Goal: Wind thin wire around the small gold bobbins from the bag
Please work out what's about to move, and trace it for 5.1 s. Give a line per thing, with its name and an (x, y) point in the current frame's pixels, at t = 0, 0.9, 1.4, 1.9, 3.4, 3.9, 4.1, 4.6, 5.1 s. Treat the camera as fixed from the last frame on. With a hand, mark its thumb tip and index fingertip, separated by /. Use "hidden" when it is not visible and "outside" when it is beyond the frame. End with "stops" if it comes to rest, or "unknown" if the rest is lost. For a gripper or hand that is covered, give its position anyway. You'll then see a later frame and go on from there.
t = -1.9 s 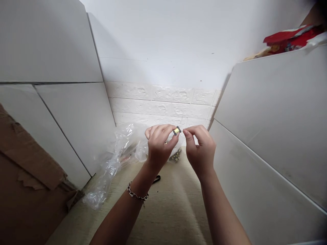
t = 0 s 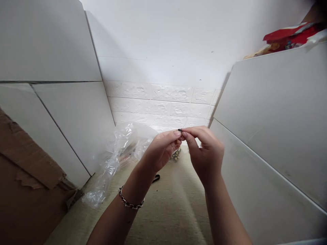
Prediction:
small black and gold bobbin with thin wire leads: (180, 131) (179, 131) (180, 133) (184, 136) (180, 132) (178, 131) (178, 130) (175, 130) (174, 129)
left hand: (179, 133)/(183, 139) (177, 134)/(178, 132) (178, 135)/(178, 135) (182, 138)/(182, 138) (179, 133)/(180, 135) (180, 133)/(179, 131) (178, 133)/(178, 131) (173, 132)/(174, 130) (172, 132)/(172, 130)
right hand: (187, 133)/(181, 133) (184, 134)/(184, 130) (188, 134)/(186, 138) (190, 133)/(188, 137) (185, 134)/(181, 134) (187, 131)/(185, 135) (187, 131)/(186, 135) (186, 130)/(183, 134) (184, 131)/(181, 135)

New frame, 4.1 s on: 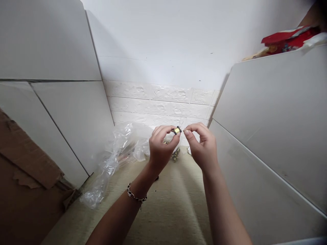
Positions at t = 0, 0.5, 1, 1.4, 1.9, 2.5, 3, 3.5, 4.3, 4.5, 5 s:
small black and gold bobbin with thin wire leads: (177, 130) (174, 130) (173, 130) (172, 130) (177, 135) (181, 132) (178, 131) (179, 131) (182, 132) (183, 137) (177, 133)
left hand: (178, 133)/(177, 131) (173, 132)/(173, 130) (171, 132)/(172, 131) (170, 132)/(171, 130) (176, 137)/(176, 135) (181, 134)/(183, 137) (177, 132)/(179, 135) (177, 131)/(179, 134) (181, 134)/(183, 139) (184, 139)/(184, 139) (176, 135)/(176, 135)
right hand: (186, 131)/(185, 135) (185, 130)/(182, 134) (183, 132)/(180, 135) (181, 132)/(177, 135) (185, 132)/(182, 136) (191, 130)/(187, 134) (185, 134)/(182, 137) (185, 132)/(182, 135) (189, 133)/(184, 133) (192, 133)/(188, 135) (190, 133)/(186, 136)

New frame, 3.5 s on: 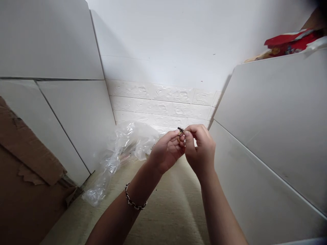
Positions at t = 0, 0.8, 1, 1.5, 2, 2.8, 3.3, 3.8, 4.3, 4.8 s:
small black and gold bobbin with thin wire leads: (181, 131) (184, 132) (185, 137) (180, 133) (180, 132) (185, 134) (181, 138) (181, 134) (182, 134) (181, 138)
left hand: (179, 131)/(182, 134) (184, 134)/(186, 139) (186, 139)/(187, 139) (178, 135)/(178, 135) (183, 135)/(184, 134) (187, 137)/(191, 141) (181, 141)/(182, 140) (178, 136)/(179, 136) (179, 137)/(180, 135) (180, 140)/(181, 140)
right hand: (188, 132)/(184, 135) (192, 133)/(187, 133) (194, 133)/(190, 135) (192, 133)/(188, 136) (195, 133)/(190, 134) (194, 135)/(188, 136) (192, 139)/(188, 142) stops

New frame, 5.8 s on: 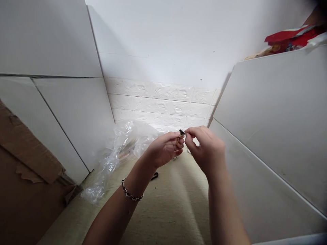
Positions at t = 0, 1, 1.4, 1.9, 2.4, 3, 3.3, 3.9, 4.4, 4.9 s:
small black and gold bobbin with thin wire leads: (182, 133) (180, 132) (180, 131) (177, 131) (176, 131) (179, 131) (176, 130) (179, 132) (178, 133) (183, 133)
left hand: (180, 133)/(182, 139) (180, 132)/(181, 136) (181, 134)/(182, 133) (176, 133)/(177, 134) (174, 133)/(175, 133) (175, 135)/(177, 132) (172, 132)/(173, 131) (176, 134)/(176, 133) (174, 135)/(176, 134) (182, 134)/(185, 140)
right hand: (188, 135)/(185, 137) (186, 134)/(182, 135) (190, 133)/(186, 134) (192, 132)/(187, 135) (191, 133)/(186, 136) (186, 135)/(183, 138) (184, 135)/(183, 130) (185, 135)/(183, 138) (185, 134)/(183, 136) (190, 132)/(188, 135)

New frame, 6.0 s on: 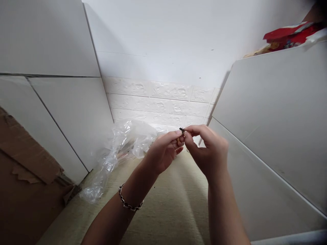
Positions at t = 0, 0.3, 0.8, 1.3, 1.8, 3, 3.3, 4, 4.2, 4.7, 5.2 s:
small black and gold bobbin with thin wire leads: (182, 131) (182, 131) (180, 131) (179, 131) (180, 130) (179, 130) (179, 130) (179, 130) (180, 130) (177, 128) (167, 123)
left hand: (179, 132)/(184, 136) (180, 132)/(183, 139) (181, 132)/(181, 141) (180, 133)/(182, 140) (178, 131)/(181, 138) (181, 132)/(184, 139) (180, 133)/(185, 138) (178, 130)/(182, 135) (178, 130)/(181, 135) (175, 129)/(178, 133) (170, 126)/(171, 124)
right hand: (188, 134)/(184, 134) (188, 133)/(183, 134) (187, 133)/(180, 134) (185, 133)/(180, 135) (187, 131)/(182, 132) (186, 135)/(180, 133) (186, 134)/(181, 133) (184, 133)/(180, 130) (184, 132)/(181, 131) (182, 135)/(178, 133) (184, 134)/(180, 133)

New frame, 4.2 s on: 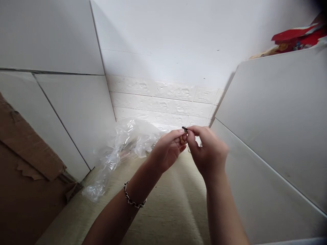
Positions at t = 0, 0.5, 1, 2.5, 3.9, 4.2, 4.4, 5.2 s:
small black and gold bobbin with thin wire leads: (185, 130) (182, 128) (172, 123) (186, 134) (182, 128) (183, 129) (183, 130) (187, 130)
left hand: (183, 131)/(187, 136) (180, 129)/(183, 133) (175, 126)/(176, 124) (186, 136)/(185, 135) (183, 131)/(184, 125) (184, 132)/(185, 126) (185, 132)/(185, 127) (184, 131)/(192, 133)
right hand: (190, 132)/(187, 131) (187, 135)/(183, 133) (190, 134)/(185, 134) (196, 127)/(193, 132) (192, 124)/(185, 132) (189, 124)/(187, 134) (188, 126)/(188, 136) (198, 131)/(194, 131)

